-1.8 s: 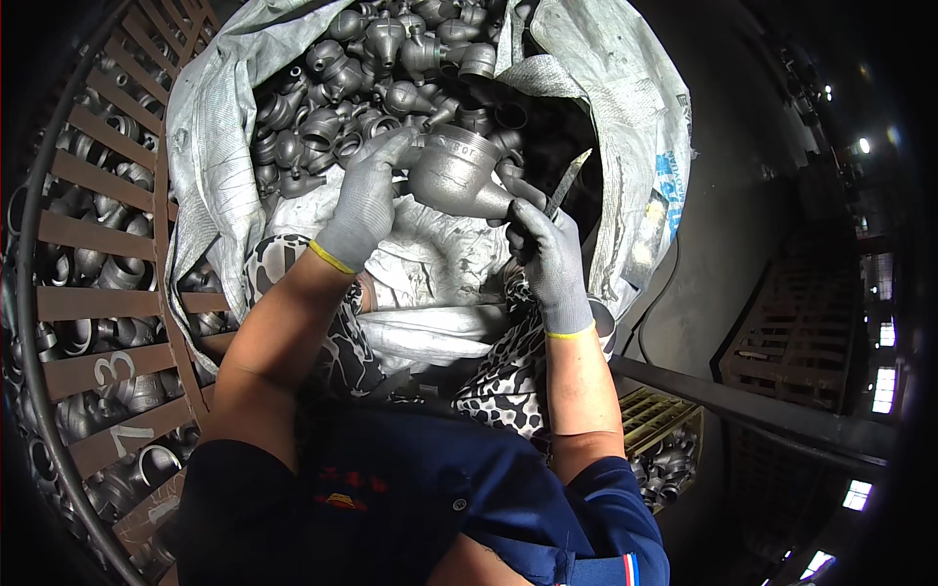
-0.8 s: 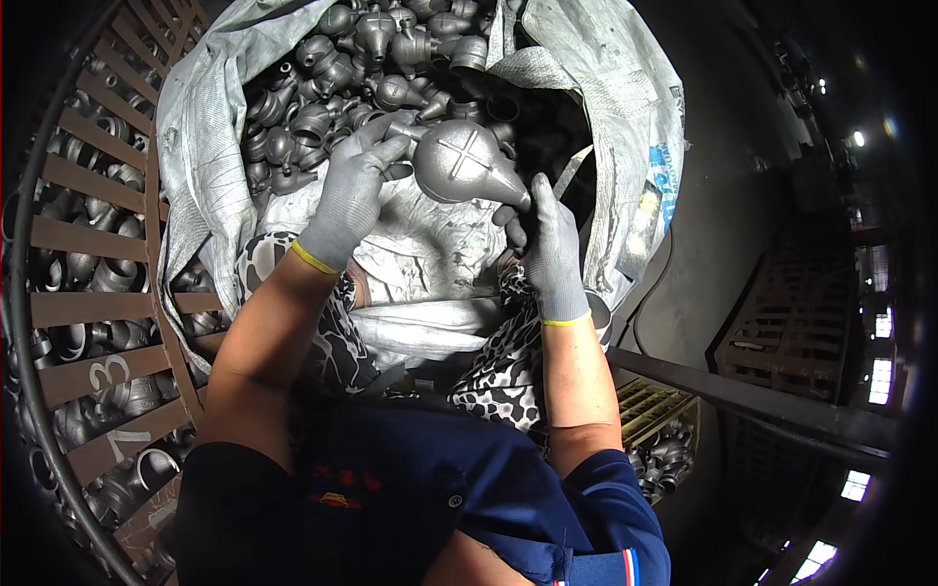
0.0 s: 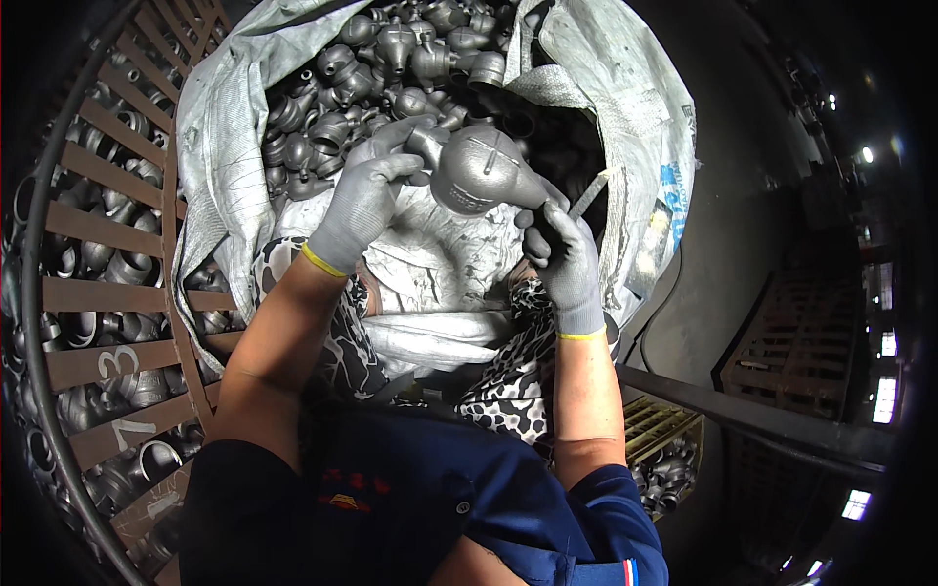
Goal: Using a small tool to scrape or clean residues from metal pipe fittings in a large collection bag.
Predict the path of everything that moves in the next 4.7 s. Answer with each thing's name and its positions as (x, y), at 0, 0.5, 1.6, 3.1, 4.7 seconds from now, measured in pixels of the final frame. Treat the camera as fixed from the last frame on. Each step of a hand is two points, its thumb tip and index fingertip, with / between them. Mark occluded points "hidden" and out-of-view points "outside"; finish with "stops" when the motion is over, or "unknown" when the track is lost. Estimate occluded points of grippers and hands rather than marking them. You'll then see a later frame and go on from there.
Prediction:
flat metal scraper tool: (586, 198) (572, 181) (539, 197) (566, 184) (558, 181)
grey cast metal pipe fitting: (328, 132) (328, 132) (328, 132) (456, 157) (469, 251)
left hand: (414, 158)/(431, 121) (418, 146)/(426, 125) (258, 51)/(264, 46) (414, 127)/(437, 98) (490, 227)/(499, 205)
right hand: (555, 203)/(533, 181) (555, 187)/(520, 229) (509, 220)/(493, 208) (522, 195)/(507, 183) (527, 203)/(507, 207)

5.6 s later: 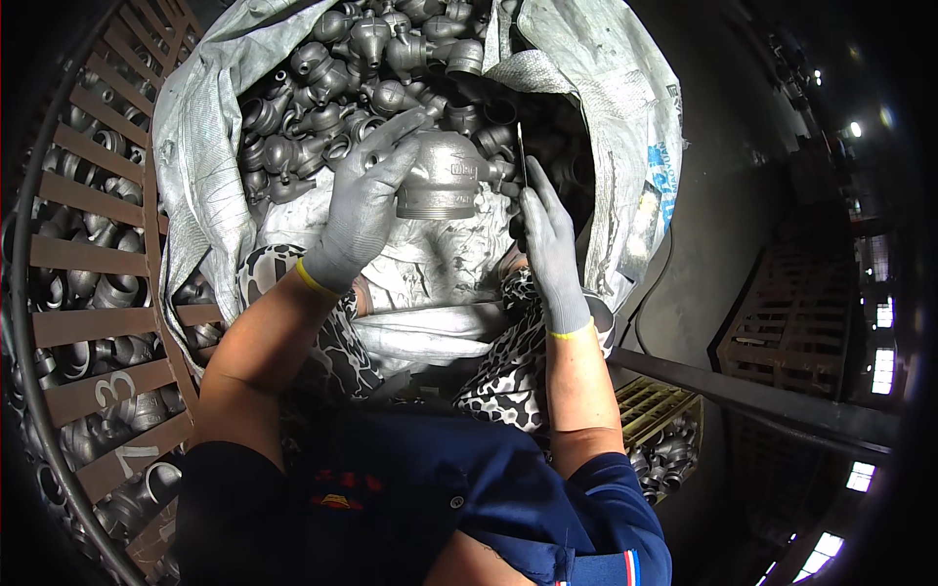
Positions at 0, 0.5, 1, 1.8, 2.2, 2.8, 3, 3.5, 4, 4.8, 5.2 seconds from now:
flat metal scraper tool: (522, 155) (452, 183) (443, 183) (437, 187) (436, 185) (533, 159) (528, 162) (556, 177) stops
grey cast metal pipe fitting: (438, 174) (421, 165) (413, 164) (409, 164) (411, 165) (428, 171) (439, 188) (464, 185) (461, 190) stops
left hand: (408, 142)/(426, 115) (399, 139)/(404, 113) (405, 144)/(398, 113) (403, 143)/(394, 114) (406, 144)/(397, 114) (387, 131)/(412, 117) (390, 137)/(426, 127) (447, 197)/(403, 99) (448, 196)/(436, 121) (433, 165)/(429, 123) (428, 166)/(431, 119)
right hand: (520, 193)/(522, 166) (482, 235)/(474, 193) (468, 247)/(457, 195) (469, 241)/(457, 203) (459, 241)/(450, 194) (523, 195)/(515, 173) (520, 191)/(502, 183) (535, 192)/(508, 193) (536, 198)/(512, 190) (528, 199)/(503, 192) (536, 197)/(510, 191)

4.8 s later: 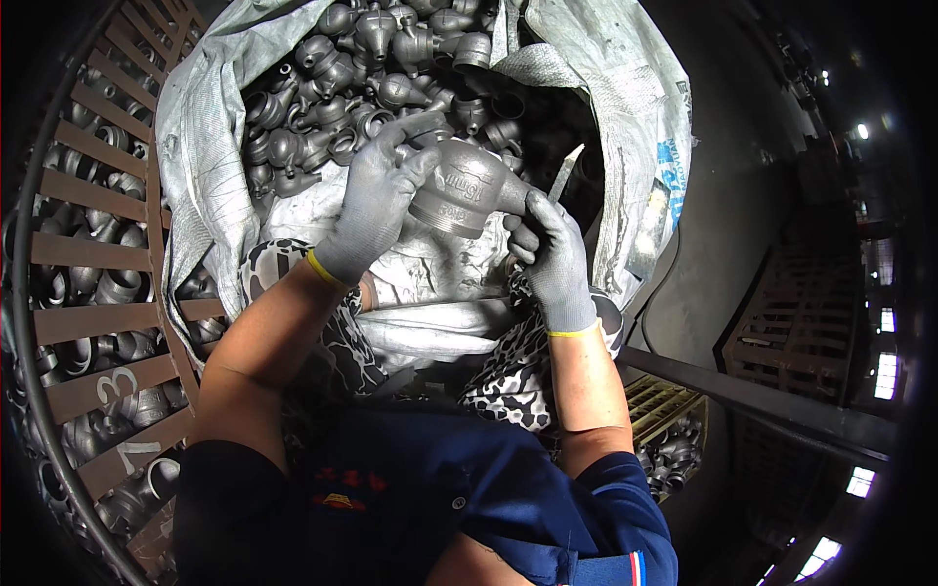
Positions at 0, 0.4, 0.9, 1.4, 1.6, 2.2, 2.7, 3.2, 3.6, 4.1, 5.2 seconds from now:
flat metal scraper tool: (563, 176) (569, 174) (570, 180) (570, 178) (566, 177) (575, 178) (570, 180) (561, 174) (585, 177) (585, 176) (553, 181)
grey cast metal pipe fitting: (462, 188) (468, 186) (488, 187) (481, 180) (472, 181) (485, 176) (486, 185) (483, 191) (479, 162) stops
left hand: (441, 158)/(437, 115) (436, 159)/(439, 111) (449, 189)/(482, 144) (431, 153)/(448, 123) (440, 142)/(434, 116) (439, 163)/(444, 108) (428, 172)/(453, 118) (418, 179)/(445, 121) (415, 171)/(440, 150) (413, 151)/(430, 115) (429, 135)/(428, 94)
right hand: (538, 194)/(512, 186) (546, 193)/(519, 185) (554, 193)/(538, 201) (553, 191)/(535, 196) (544, 189)/(525, 196) (558, 189)/(537, 193) (558, 190)/(539, 197) (556, 186)/(534, 202) (562, 186)/(527, 175) (563, 183)/(531, 183) (545, 189)/(529, 211)

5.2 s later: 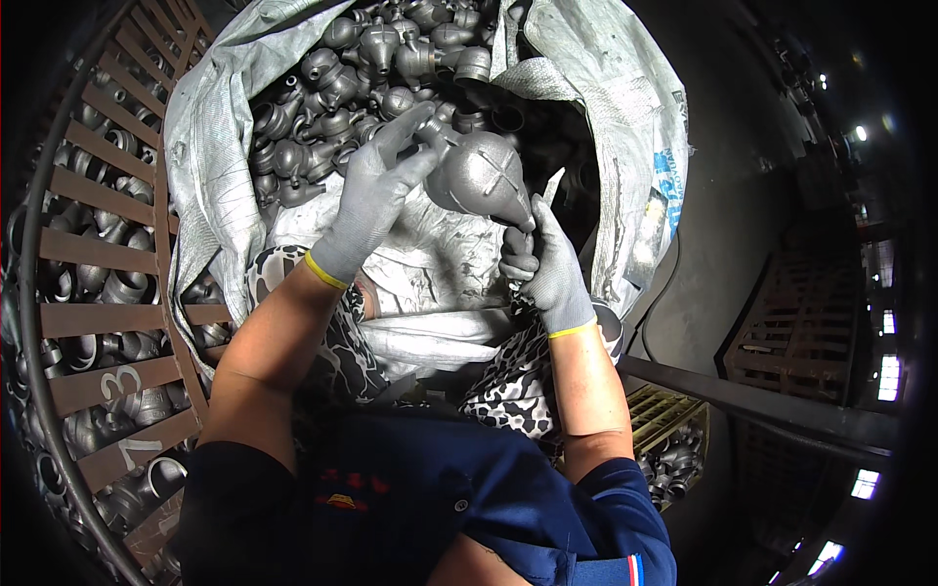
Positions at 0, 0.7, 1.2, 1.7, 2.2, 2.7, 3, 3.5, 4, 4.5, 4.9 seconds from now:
flat metal scraper tool: (550, 190) (568, 190) (543, 177) (489, 192) (477, 199) (475, 196) (468, 202) (467, 222) (480, 198) stops
grey cast metal pipe fitting: (478, 174) (478, 171) (470, 186) (437, 173) stops
left hand: (430, 146)/(429, 108) (414, 157)/(434, 103) (412, 155)/(444, 148) (394, 144)/(423, 140) (395, 143)/(429, 141) (390, 142)/(425, 141) (387, 145)/(421, 140) (390, 146)/(420, 139) (395, 147)/(427, 142) (387, 142)/(421, 143) (385, 141)/(420, 142)
right hand: (542, 198)/(527, 220) (551, 199)/(535, 216) (522, 197)/(508, 200) (511, 233)/(505, 195) (496, 238)/(493, 195) (496, 239)/(495, 197) (495, 243)/(489, 204) (493, 249)/(473, 238) (507, 241)/(499, 203) stops

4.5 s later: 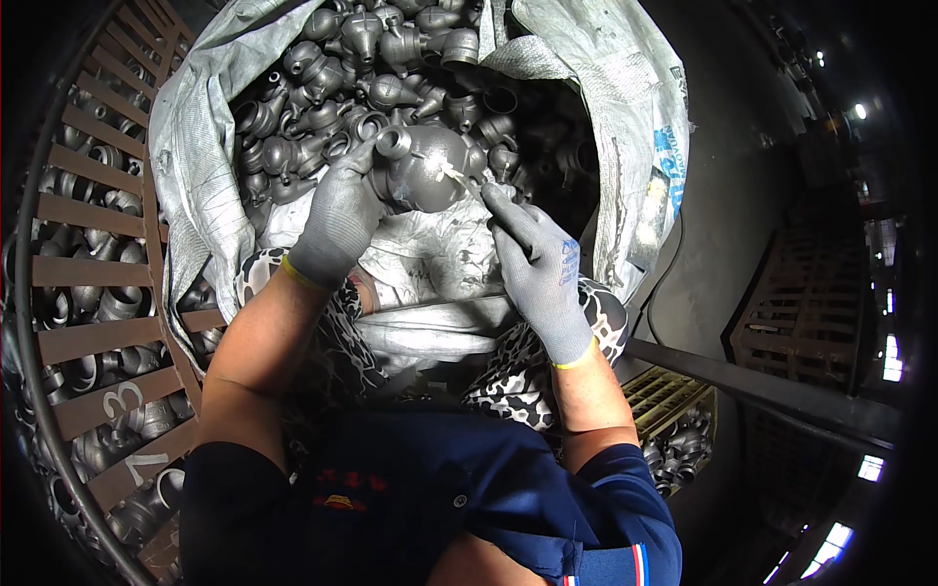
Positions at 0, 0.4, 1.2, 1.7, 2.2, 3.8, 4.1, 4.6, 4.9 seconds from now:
flat metal scraper tool: (467, 185) (465, 184) (503, 190) (450, 215) (459, 235) (541, 183) (554, 183) stops
grey cast metal pipe fitting: (428, 167) (424, 166) (430, 167) (439, 180) (438, 179) (435, 171) (453, 151) (451, 163) (459, 160)
left hand: (368, 134)/(405, 133) (367, 133)/(404, 132) (376, 134)/(414, 133) (392, 142)/(431, 139) (392, 137)/(420, 137) (372, 134)/(412, 125) (385, 141)/(409, 104) (438, 171)/(437, 126) (438, 200)/(442, 117)
right hand: (501, 229)/(490, 189) (495, 231)/(484, 187) (495, 229)/(495, 182) (466, 238)/(459, 181) (480, 238)/(461, 185) (495, 222)/(478, 198) (501, 220)/(483, 196) (494, 226)/(483, 198) (502, 227)/(484, 200)

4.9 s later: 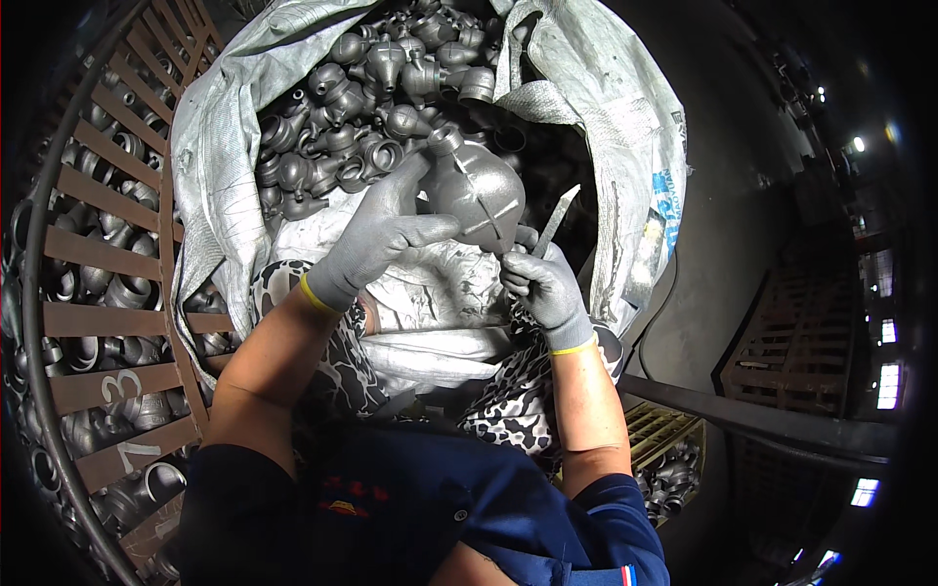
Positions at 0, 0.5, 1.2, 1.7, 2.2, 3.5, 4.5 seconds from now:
flat metal scraper tool: (555, 221) (553, 223) (599, 218) (610, 249) hidden (683, 423) (541, 231)
grey cast metal pipe fitting: (475, 193) (482, 206) (462, 230) (486, 237) (522, 237) hidden hidden
left hand: (457, 228)/(463, 153) (463, 258)/(471, 149) (445, 186)/(458, 165) (473, 194)/(485, 168) (489, 207)/(509, 186) (322, 96)/(346, 86) (383, 172)/(382, 174)
right hand: (509, 258)/(493, 232) (503, 256)/(500, 229) (565, 215)/(536, 212) (533, 220)/(533, 191) (590, 300)/(583, 278) (663, 418)/(661, 400) (508, 251)/(493, 245)

